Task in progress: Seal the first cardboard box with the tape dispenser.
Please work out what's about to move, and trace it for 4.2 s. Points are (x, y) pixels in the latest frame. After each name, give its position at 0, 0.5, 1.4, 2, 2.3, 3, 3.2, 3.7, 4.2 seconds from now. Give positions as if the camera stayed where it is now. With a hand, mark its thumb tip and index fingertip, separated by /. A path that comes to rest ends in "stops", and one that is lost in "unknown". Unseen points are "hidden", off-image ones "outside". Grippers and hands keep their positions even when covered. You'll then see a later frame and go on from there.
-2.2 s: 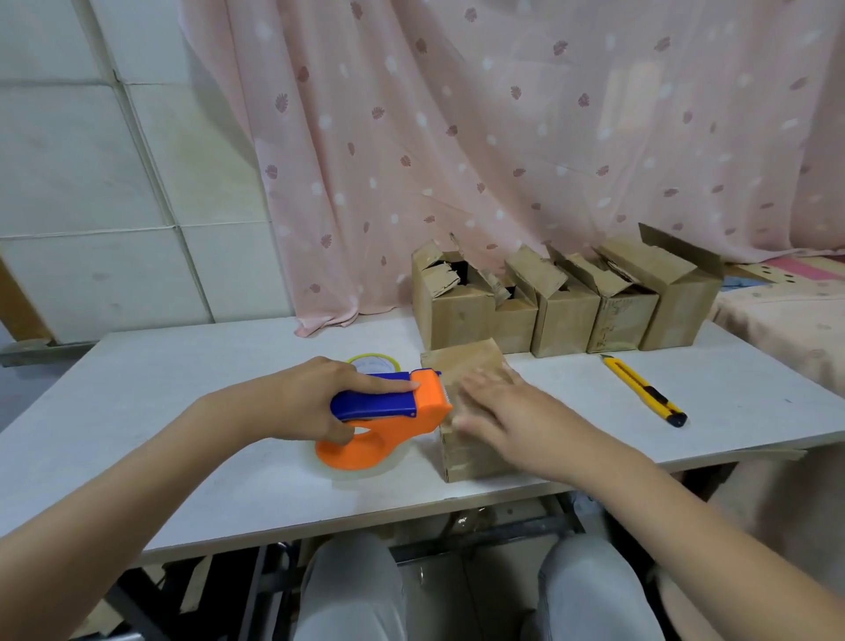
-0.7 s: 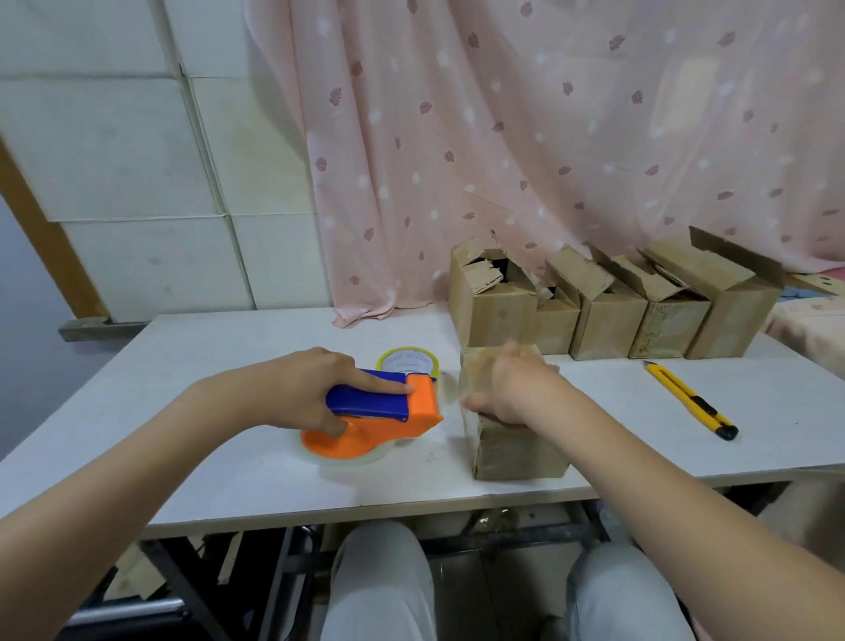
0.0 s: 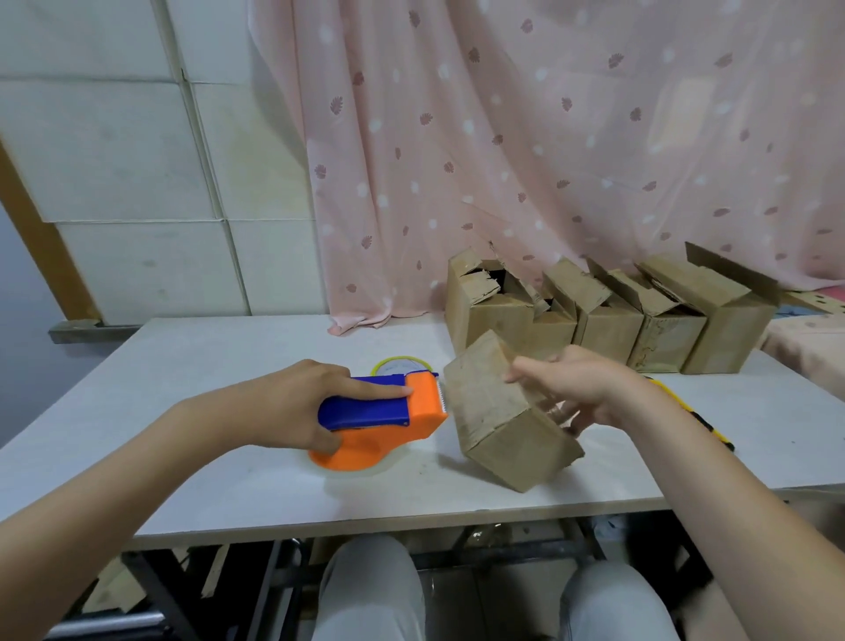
orange and blue tape dispenser: (371, 430) (394, 427) (358, 429) (362, 437) (376, 421) (406, 434) (408, 435) (387, 431) (364, 437)
left hand: (346, 427)/(415, 381) (374, 421)/(441, 375) (336, 422)/(405, 379) (351, 425)/(416, 387) (351, 418)/(415, 370) (387, 426)/(457, 387) (391, 424)/(459, 383) (369, 425)/(438, 384) (350, 427)/(415, 387)
right hand: (501, 380)/(520, 397) (524, 379)/(514, 393) (475, 443)/(475, 378) (455, 383)/(506, 356) (486, 375)/(506, 361) (543, 396)/(547, 380) (478, 423)/(482, 381) (472, 451)/(479, 381) (457, 401)/(505, 356)

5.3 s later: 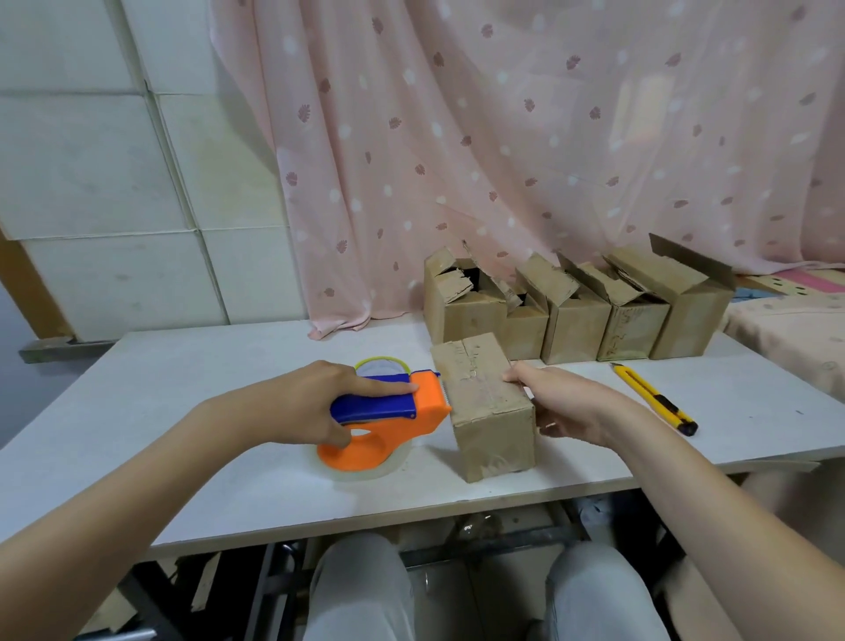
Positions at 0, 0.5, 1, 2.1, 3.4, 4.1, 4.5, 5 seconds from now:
orange and blue tape dispenser: (375, 430) (384, 426) (387, 425) (309, 434) (285, 401) (300, 417) (299, 426) (299, 426)
left hand: (357, 423)/(423, 377) (372, 418)/(434, 374) (372, 420)/(432, 371) (289, 423)/(364, 388) (280, 380)/(352, 364) (273, 415)/(254, 421) (455, 377)/(443, 411) (487, 398)/(463, 417)
right hand: (504, 374)/(502, 403) (446, 412)/(450, 357) (456, 417)/(459, 351) (456, 415)/(459, 353) (452, 411)/(458, 350) (464, 386)/(460, 357) (497, 341)/(517, 359) (488, 365)/(510, 385)

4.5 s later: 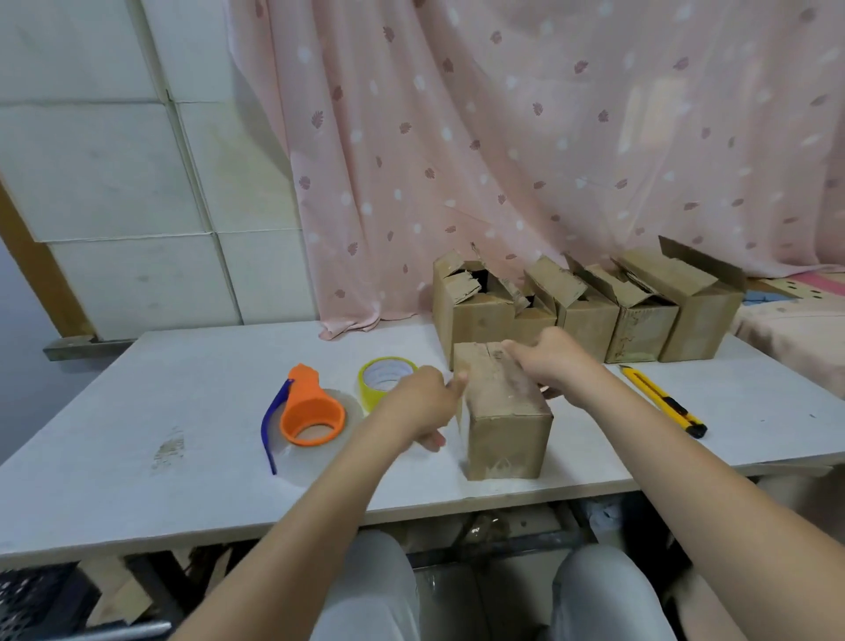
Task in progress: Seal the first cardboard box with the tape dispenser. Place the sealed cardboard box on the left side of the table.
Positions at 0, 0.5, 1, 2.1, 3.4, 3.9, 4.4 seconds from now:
small taped cardboard box: (502, 410) (503, 409) (399, 334) (180, 350) (165, 328) stops
left hand: (463, 376)/(450, 409) (494, 396)/(470, 416) (378, 317)/(366, 342) (152, 332)/(153, 346) (139, 309)/(136, 330) (126, 294)/(116, 302) (256, 306)/(247, 298)
right hand: (505, 341)/(524, 360) (495, 364)/(517, 385) (401, 276)/(413, 302) (186, 317)/(206, 326) (165, 295)/(190, 302) (179, 281)/(190, 293) (273, 305)/(292, 295)

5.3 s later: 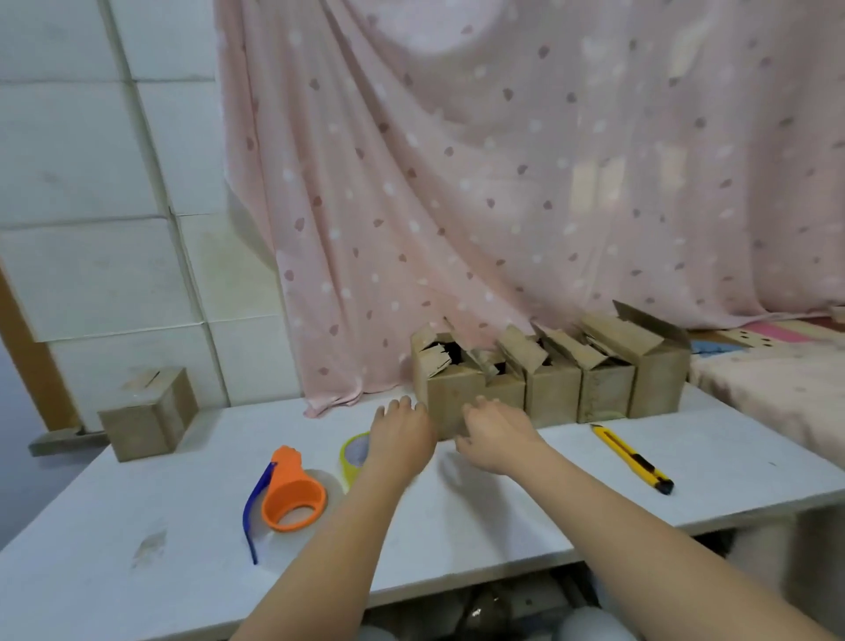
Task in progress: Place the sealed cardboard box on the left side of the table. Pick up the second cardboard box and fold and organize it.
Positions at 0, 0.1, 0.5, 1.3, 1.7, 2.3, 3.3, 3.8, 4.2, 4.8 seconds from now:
cardboard box with torn flaps: (448, 378) (448, 378) (448, 384) (440, 375) (449, 392) (467, 475) (478, 472) (492, 484) (491, 470) (490, 467)
left hand: (422, 422)/(414, 417) (426, 424)/(418, 420) (441, 409)/(416, 377) (445, 383)/(415, 356) (441, 407)/(421, 373) (486, 479)/(425, 423) (441, 399)/(446, 382) (458, 456)/(475, 395) (487, 448)/(466, 408) (493, 450)/(469, 413)
right hand: (459, 429)/(472, 418) (471, 428)/(483, 419) (484, 408)/(491, 397) (473, 381)/(458, 370) (479, 395)/(485, 366) (538, 453)/(503, 422) (483, 423)/(485, 396) (503, 433)/(471, 397) (488, 390)/(482, 394) (488, 426)/(490, 419)

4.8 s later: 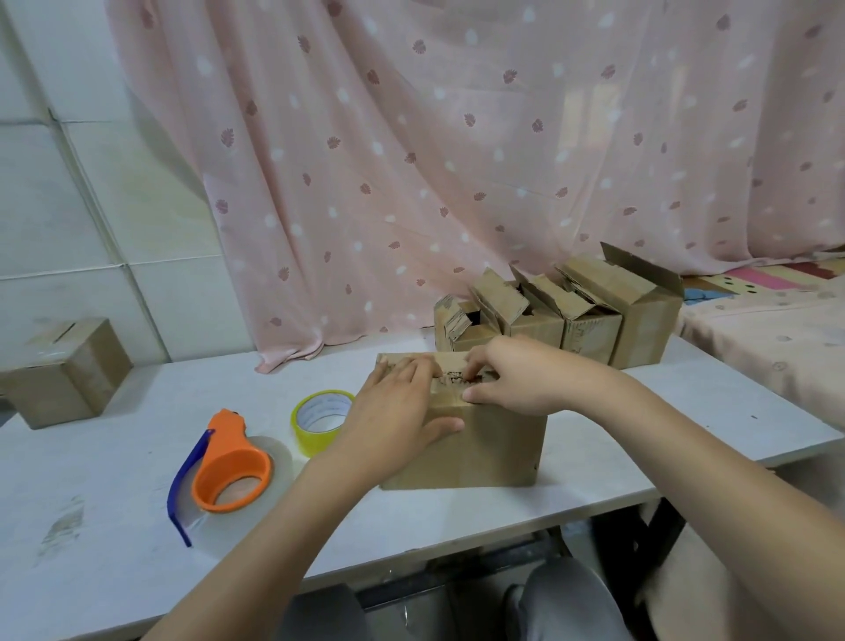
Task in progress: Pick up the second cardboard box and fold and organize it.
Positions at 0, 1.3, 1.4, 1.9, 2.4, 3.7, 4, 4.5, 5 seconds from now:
cardboard box with torn flaps: (462, 423) (459, 423) (459, 423) (461, 423) (473, 432) (476, 439) (480, 442) (471, 430) (467, 426)
left hand: (464, 415)/(438, 372) (460, 414)/(455, 368) (462, 416)/(457, 366) (455, 421)/(482, 380) (424, 397)/(479, 384) (411, 411)/(438, 369) (449, 436)/(444, 389) (449, 415)/(462, 369) (450, 422)/(447, 367)
right hand: (460, 388)/(463, 379) (495, 378)/(494, 377) (492, 379)/(492, 379) (495, 377)/(497, 385) (482, 388)/(505, 374) (433, 419)/(445, 363) (472, 443)/(454, 365) (523, 409)/(469, 379) (461, 419)/(465, 367)

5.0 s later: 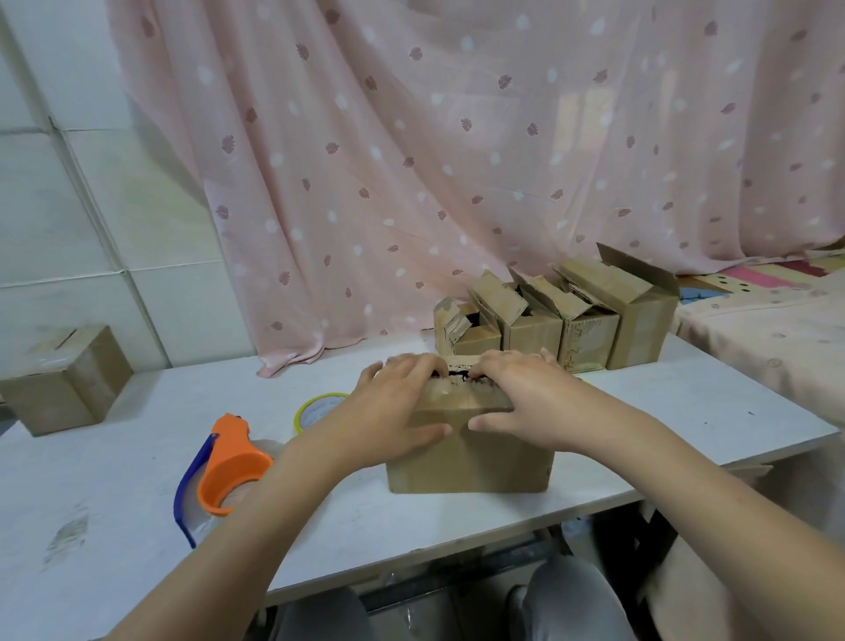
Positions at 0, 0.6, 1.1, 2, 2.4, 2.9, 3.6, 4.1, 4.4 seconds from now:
left hand: (453, 422)/(448, 368) (463, 421)/(450, 368) (466, 424)/(449, 371) (462, 420)/(468, 364) (463, 418)/(463, 359) (458, 422)/(479, 371) (464, 414)/(453, 362) (458, 422)/(450, 377) (459, 413)/(494, 375)
right hand: (463, 419)/(466, 367) (462, 417)/(464, 370) (463, 415)/(465, 369) (495, 402)/(495, 365) (495, 399)/(490, 367) (497, 412)/(498, 379) (494, 404)/(492, 374) (499, 402)/(473, 372) (503, 392)/(495, 361)

